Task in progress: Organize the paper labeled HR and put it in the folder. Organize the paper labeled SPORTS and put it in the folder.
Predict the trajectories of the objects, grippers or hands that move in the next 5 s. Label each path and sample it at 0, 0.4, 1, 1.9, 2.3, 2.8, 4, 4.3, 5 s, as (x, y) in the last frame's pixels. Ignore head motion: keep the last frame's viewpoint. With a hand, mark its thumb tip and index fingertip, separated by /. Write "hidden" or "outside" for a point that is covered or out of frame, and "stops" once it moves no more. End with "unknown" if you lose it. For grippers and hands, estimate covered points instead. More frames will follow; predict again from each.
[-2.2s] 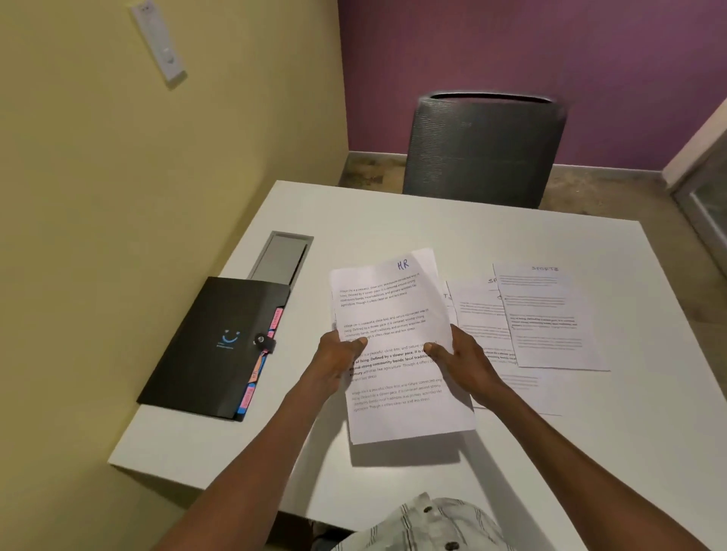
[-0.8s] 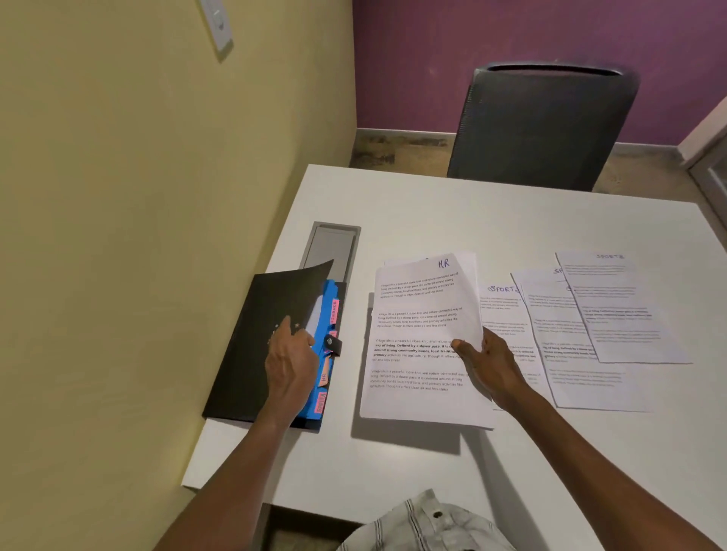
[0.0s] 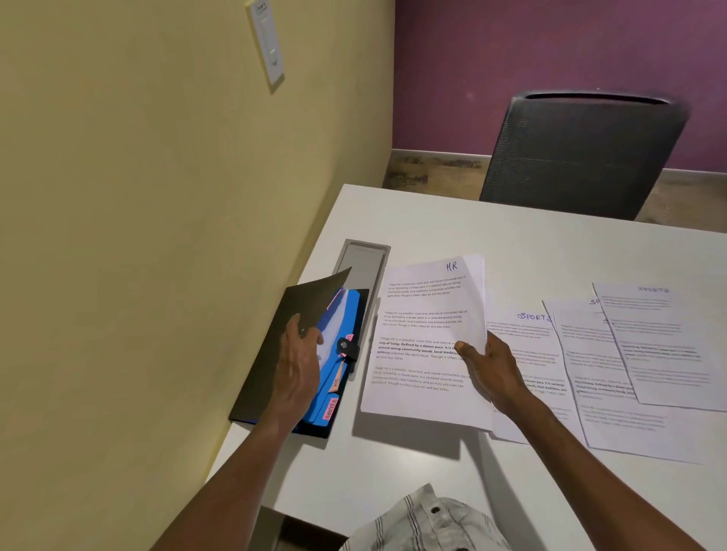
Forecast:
stack of papers labeled HR: (428, 341) (427, 337) (412, 346) (337, 334) (324, 341) (315, 334) hidden hidden hidden
left hand: (315, 366)/(316, 347) (339, 357)/(310, 343) (312, 366)/(305, 360) (299, 346)/(296, 361) (299, 348)/(289, 359) (292, 344)/(291, 354) (332, 361)/(320, 359) (355, 386)/(351, 385) (399, 362)/(404, 364)
right hand: (459, 343)/(462, 333) (458, 338)/(461, 329) (441, 343)/(444, 336) (359, 329)/(364, 327) (311, 349)/(321, 347) (305, 361)/(316, 342) (348, 348)/(355, 341) (373, 367)/(366, 363) (474, 380)/(463, 380)

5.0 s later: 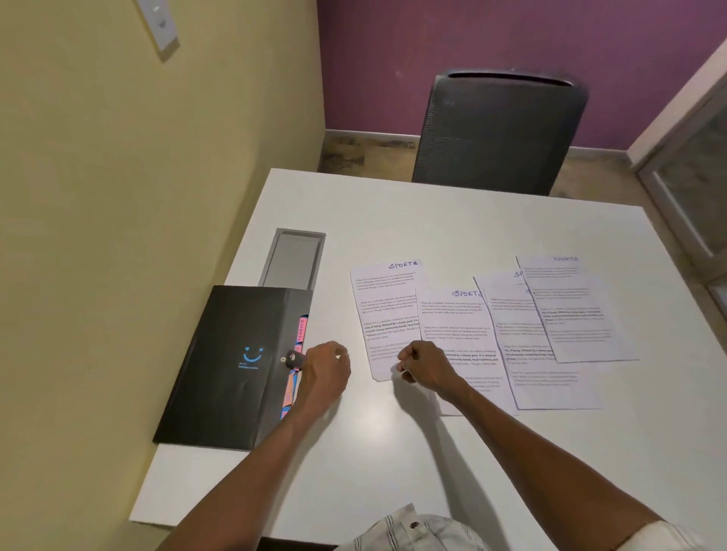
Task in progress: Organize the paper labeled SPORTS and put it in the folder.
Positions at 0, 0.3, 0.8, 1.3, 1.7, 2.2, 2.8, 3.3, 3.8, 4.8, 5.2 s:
sheet labeled SPORTS: (390, 318) (390, 318) (402, 309) (394, 301) (409, 295) (408, 332) (382, 358) (383, 362) (387, 350) hidden hidden
sheet labeled SPORTS: (462, 347) (462, 347) (462, 347) (462, 347) (462, 347) (460, 346) (423, 365) (421, 369) (454, 293) (459, 299) (455, 330)
left hand: (339, 355)/(344, 356) (367, 351)/(357, 347) (370, 326)/(366, 338) (354, 316)/(354, 321) (364, 319)/(368, 326) (370, 325)/(369, 317) (344, 349)/(342, 340) (344, 352)/(344, 345) (355, 339)/(350, 332) (474, 293)/(463, 286) (471, 327)/(450, 314)
right hand: (413, 363)/(403, 364) (449, 358)/(439, 350) (416, 369)/(398, 360) (416, 338)/(402, 329) (438, 319)/(444, 324) (469, 368)/(476, 364) (454, 385)/(474, 372) (465, 398)/(472, 391) (513, 322)/(522, 315) (519, 302)/(514, 296) (500, 332)/(502, 316)

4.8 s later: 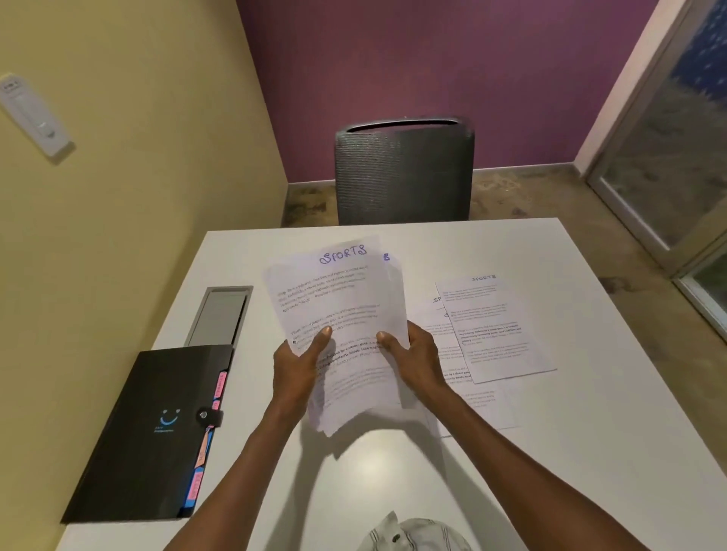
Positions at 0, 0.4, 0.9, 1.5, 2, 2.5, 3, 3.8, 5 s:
sheet labeled SPORTS: (343, 335) (347, 366) (326, 362) (316, 367) (310, 375) (283, 382) (295, 381) hidden hidden
sheet labeled SPORTS: (460, 366) (460, 366) (451, 366) (409, 391) (401, 393) (393, 329) (382, 329) (356, 361) (298, 360)
sheet labeled SPORTS: hidden hidden hidden (383, 314) (383, 314) (383, 314) (383, 314) hidden (382, 397)
left hand: (329, 330)/(324, 325) (336, 364)/(323, 352) (307, 366)/(305, 362) (295, 363)/(289, 358) (286, 372)/(284, 365) (256, 383)/(251, 378) (274, 376)/(272, 375) (330, 337)/(336, 346) (276, 363)/(275, 360)
right hand: (383, 332)/(384, 327) (376, 364)/(381, 347) (421, 396)/(430, 374) (408, 417)/(423, 402) (428, 418)/(439, 408) (425, 359)/(431, 349) (413, 355)/(429, 336) (391, 351)/(398, 333) (409, 429)/(406, 432)

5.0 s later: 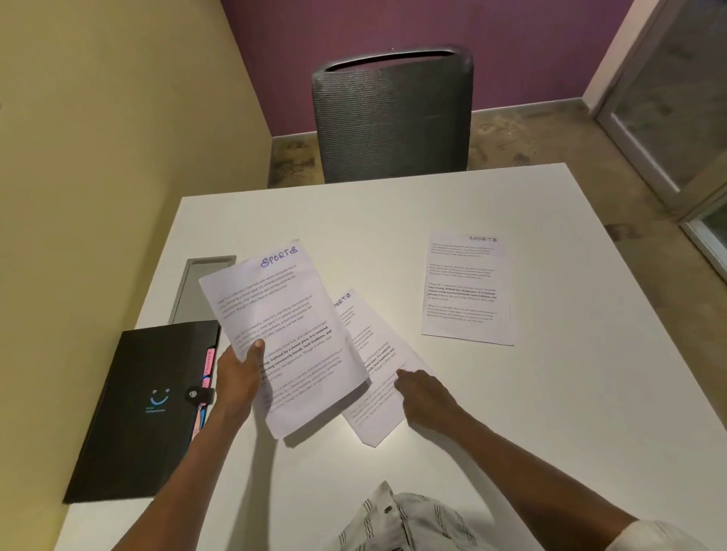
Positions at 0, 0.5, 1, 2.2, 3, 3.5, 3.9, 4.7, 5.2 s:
sheet labeled SPORTS: (286, 335) (261, 361) (251, 355) hidden hidden hidden hidden hidden hidden
sheet labeled SPORTS: (377, 366) (364, 368) (365, 297) (368, 345) (362, 342) (364, 336) (336, 315) (332, 318) (323, 318)
sheet labeled SPORTS: (468, 286) (468, 286) (468, 286) (468, 286) (468, 286) (468, 286) (468, 285) (454, 351) (454, 350)
left hand: (260, 342)/(259, 338) (239, 367)/(236, 365) (224, 357)/(219, 356) (311, 316)/(341, 329) (350, 351)/(344, 347) (346, 346)/(341, 345) (322, 320)/(317, 315) (321, 325)/(316, 321) (311, 327)/(303, 320)
right hand: (404, 399)/(402, 401) (405, 368)/(409, 360) (418, 325)/(421, 325) (399, 341)/(398, 324) (397, 345)/(399, 328) (402, 349)/(402, 334) (450, 338)/(464, 324) (481, 360)/(505, 354) (492, 359)/(499, 358)

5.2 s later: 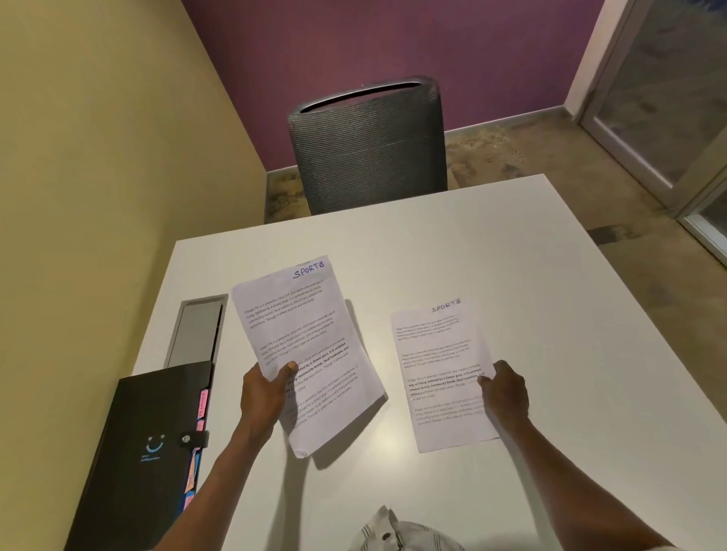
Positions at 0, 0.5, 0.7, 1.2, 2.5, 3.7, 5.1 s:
sheet labeled SPORTS: (445, 373) (426, 324) (392, 332) (377, 365) (376, 359) (370, 370) (342, 391)
left hand: (294, 364)/(286, 357) (284, 356)/(275, 351) (301, 354)/(292, 344) (327, 364)/(325, 362) (334, 350)/(334, 340) (335, 393)/(331, 391) (250, 415)/(245, 411)
right hand: (483, 380)/(491, 378) (467, 338)/(468, 339) (440, 338)/(440, 338) (417, 356)/(420, 346) (414, 344)/(414, 329) (412, 380)/(411, 366) (384, 376)/(388, 366)

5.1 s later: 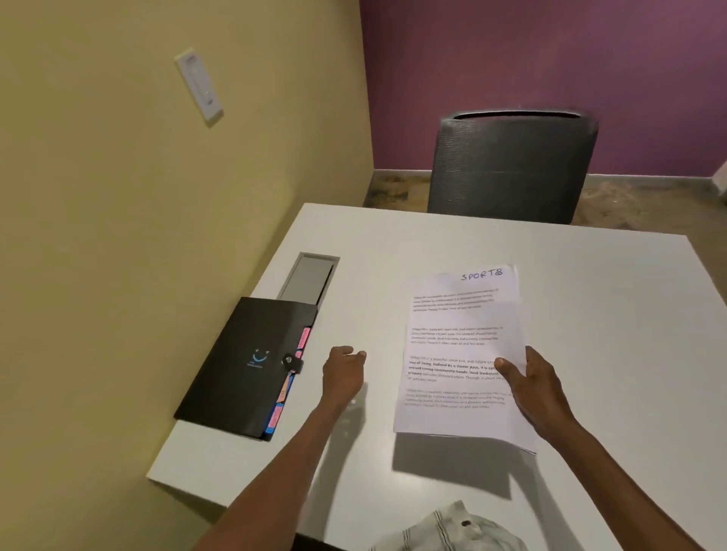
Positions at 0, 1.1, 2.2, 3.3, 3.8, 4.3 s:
black expanding folder with smiley: (250, 366) (323, 360) (466, 367) (495, 368) (504, 361) (515, 366)
sheet labeled SPORTS: (466, 354) (460, 369) (502, 333) (538, 332) (612, 296) (596, 274)
left hand: (361, 354)/(353, 351) (351, 327)/(350, 349) (457, 336)/(411, 320) (464, 362)/(459, 374) (486, 342)/(480, 359) (505, 343)/(503, 360)
right hand: (500, 359)/(503, 353) (474, 366)/(471, 373) (503, 333)/(505, 359) (538, 334)/(541, 359) (620, 299)/(623, 292) (631, 288)/(624, 268)

